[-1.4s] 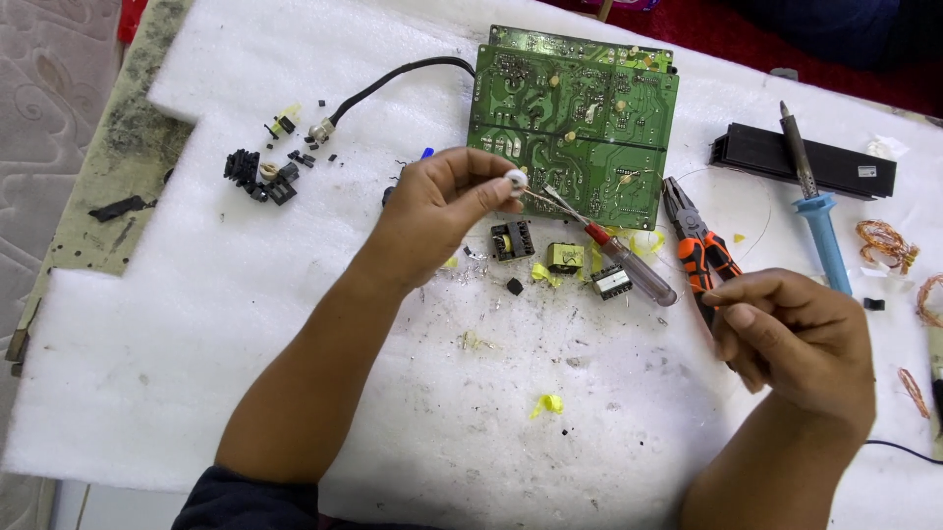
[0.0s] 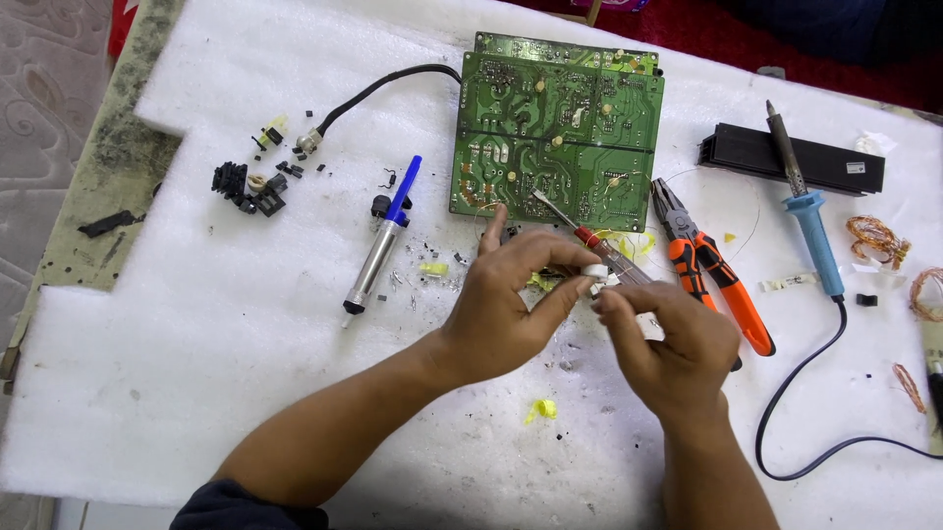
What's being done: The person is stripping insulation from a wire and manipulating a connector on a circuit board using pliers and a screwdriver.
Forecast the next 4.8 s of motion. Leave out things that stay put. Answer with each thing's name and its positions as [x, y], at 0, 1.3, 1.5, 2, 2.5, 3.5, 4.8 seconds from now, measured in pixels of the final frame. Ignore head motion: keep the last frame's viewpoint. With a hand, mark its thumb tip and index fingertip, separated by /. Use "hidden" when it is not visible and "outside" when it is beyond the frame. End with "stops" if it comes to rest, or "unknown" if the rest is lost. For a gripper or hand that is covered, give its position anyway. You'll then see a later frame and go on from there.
small white ring core: [594, 272] [565, 249] [564, 247] [555, 227] [573, 244] [595, 277] [503, 182]
thin copper wire: [604, 290] [583, 267] [602, 282] [607, 269] [600, 263] [630, 268] [616, 259]
left hand: [586, 278]/[595, 261] [564, 257]/[563, 244] [564, 257]/[563, 244] [549, 242]/[554, 227] [566, 257]/[574, 239] [587, 283]/[598, 271] [498, 197]/[505, 177]
right hand: [613, 291]/[615, 294] [656, 280]/[678, 242] [606, 287]/[611, 278] [610, 287]/[617, 283] [599, 307]/[613, 282] [668, 282]/[655, 258] [741, 317]/[694, 311]

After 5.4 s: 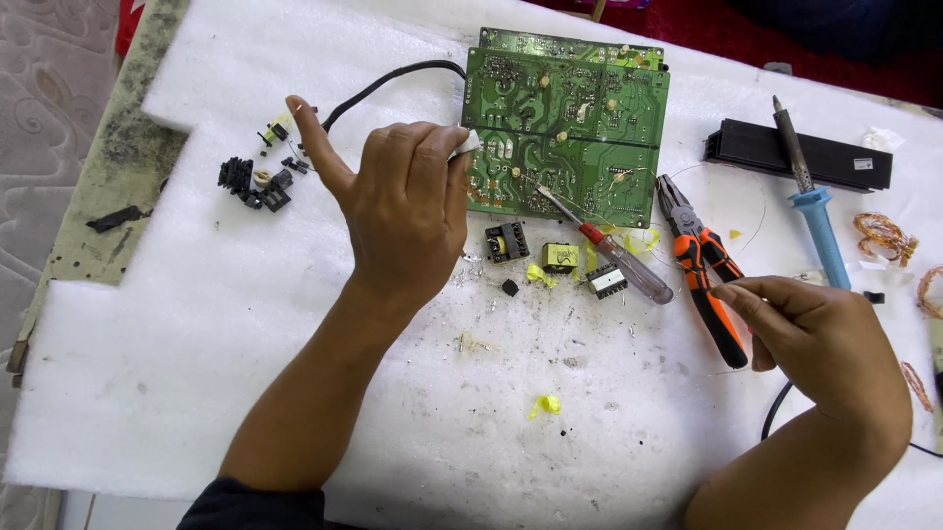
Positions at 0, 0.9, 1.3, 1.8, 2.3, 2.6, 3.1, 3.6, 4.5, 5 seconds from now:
small white ring core: [467, 143] [596, 265] [575, 236] [590, 267] [554, 223] [487, 152] [530, 190] [598, 266] [589, 247] [548, 199]
thin copper wire: [648, 253] [605, 280] [607, 276] [622, 255] [622, 251] [594, 249] [666, 262] [656, 310] [624, 301] [616, 279]
left hand: [465, 141]/[463, 139] [596, 280]/[593, 268] [575, 253]/[572, 242] [579, 274]/[590, 255] [548, 237]/[571, 224] [483, 172]/[500, 148] [524, 198]/[535, 177] [587, 265]/[612, 252] [576, 248]/[583, 234] [533, 204]/[538, 192]
right hand: [730, 293]/[722, 304] [597, 279]/[613, 290] [608, 278]/[623, 289] [739, 280]/[748, 239] [699, 273]/[689, 286] [677, 304]/[652, 276] outside/[821, 305] [633, 265]/[635, 226] [606, 314]/[632, 324] [620, 334]/[637, 333]

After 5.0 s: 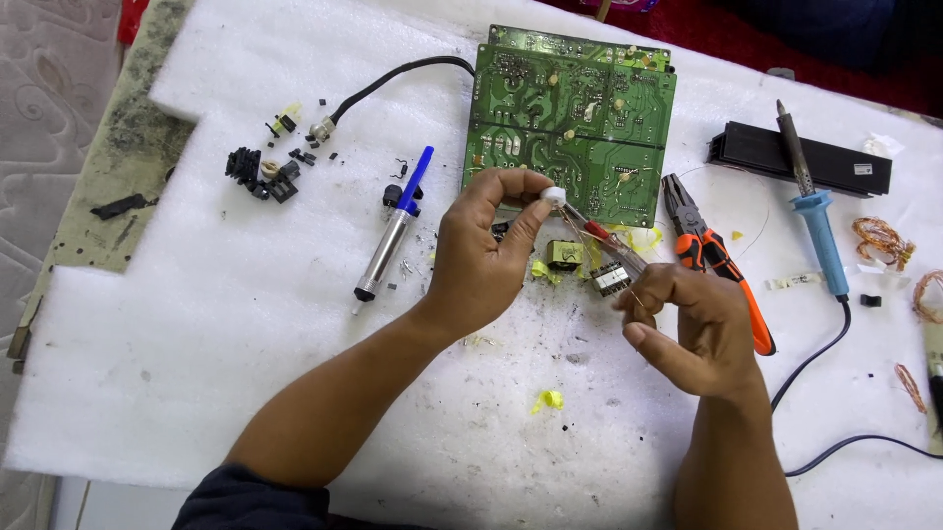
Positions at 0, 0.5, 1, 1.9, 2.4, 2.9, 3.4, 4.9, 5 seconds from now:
small white ring core: [553, 196] [524, 170] [498, 147] [514, 159] [565, 220] [581, 238] [596, 245] [596, 261] [594, 258]
thin copper wire: [619, 275] [615, 260] [602, 241] [614, 245] [594, 283] [608, 272] [607, 267] [622, 266] [670, 297]
left hand: [538, 200]/[543, 188] [520, 184]/[522, 165] [492, 156]/[491, 139] [513, 171]/[506, 160] [568, 230]/[559, 219] [583, 252]/[581, 234] [593, 259]/[596, 237] [590, 265]/[618, 229] [590, 273]/[612, 237]
right hand: [622, 330]/[638, 329] [662, 341]/[670, 335] [700, 352]/[685, 353] [789, 320]/[687, 246] [612, 291]/[619, 284] [634, 280]/[619, 273] [619, 269]/[611, 263] [628, 261]/[623, 252] [626, 263]/[623, 251]

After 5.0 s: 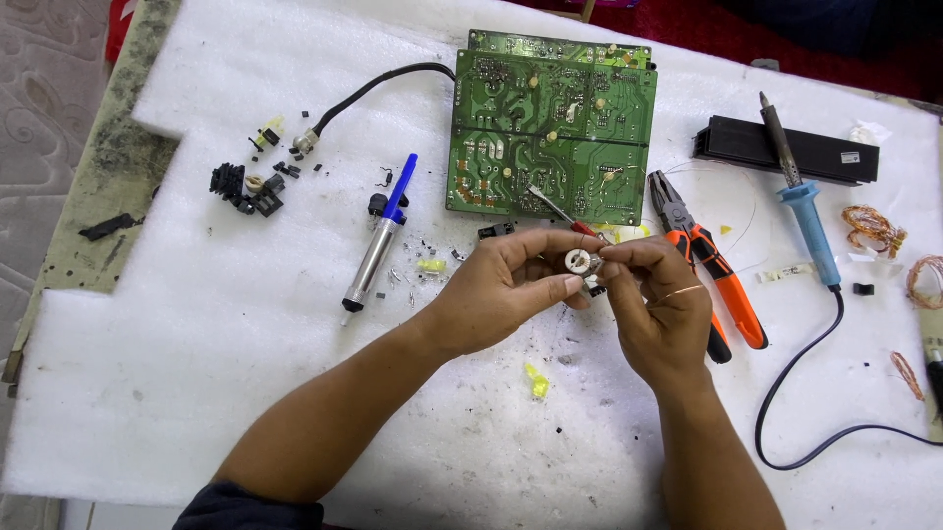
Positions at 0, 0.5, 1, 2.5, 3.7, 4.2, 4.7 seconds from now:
small white ring core: [578, 261] [498, 171] [434, 128] [581, 263] [579, 263] [515, 184] [466, 145]
thin copper wire: [656, 297] [570, 241] [572, 202] [646, 324] [599, 275] [556, 225] [579, 213]
left hand: [574, 276]/[595, 239] [496, 183]/[507, 151] [441, 137]/[440, 107] [577, 278]/[597, 239] [578, 276]/[599, 238] [521, 207]/[530, 177] [471, 155]/[464, 121]
right hand: [611, 264]/[609, 253] [634, 298]/[621, 325] [789, 297]/[756, 305] [603, 278]/[611, 274] [591, 279]/[597, 266] [594, 299]/[614, 323] [712, 347]/[689, 289]

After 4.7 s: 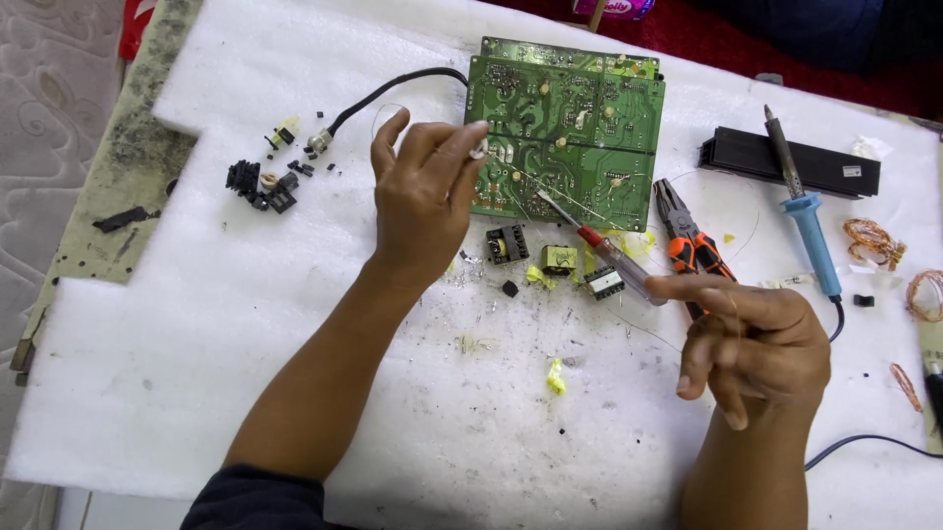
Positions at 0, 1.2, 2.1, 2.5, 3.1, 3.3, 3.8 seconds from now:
small white ring core: [479, 147] [591, 267] [587, 264] [580, 245] [475, 144] [460, 134] [584, 260]
thin copper wire: [589, 216] [661, 335] [669, 317] [598, 276] [605, 272] [585, 247] [642, 332]
left hand: [483, 158]/[478, 124] [579, 269]/[596, 253] [588, 278]/[596, 251] [581, 257]/[587, 224] [479, 156]/[473, 123] [465, 143]/[466, 114] [586, 262]/[598, 240]
right hand: [717, 352]/[696, 294] [612, 272]/[617, 265] [596, 283]/[607, 270] [595, 298]/[600, 307] [756, 443]/[634, 312] [893, 435]/[626, 312] [622, 298]/[640, 262]

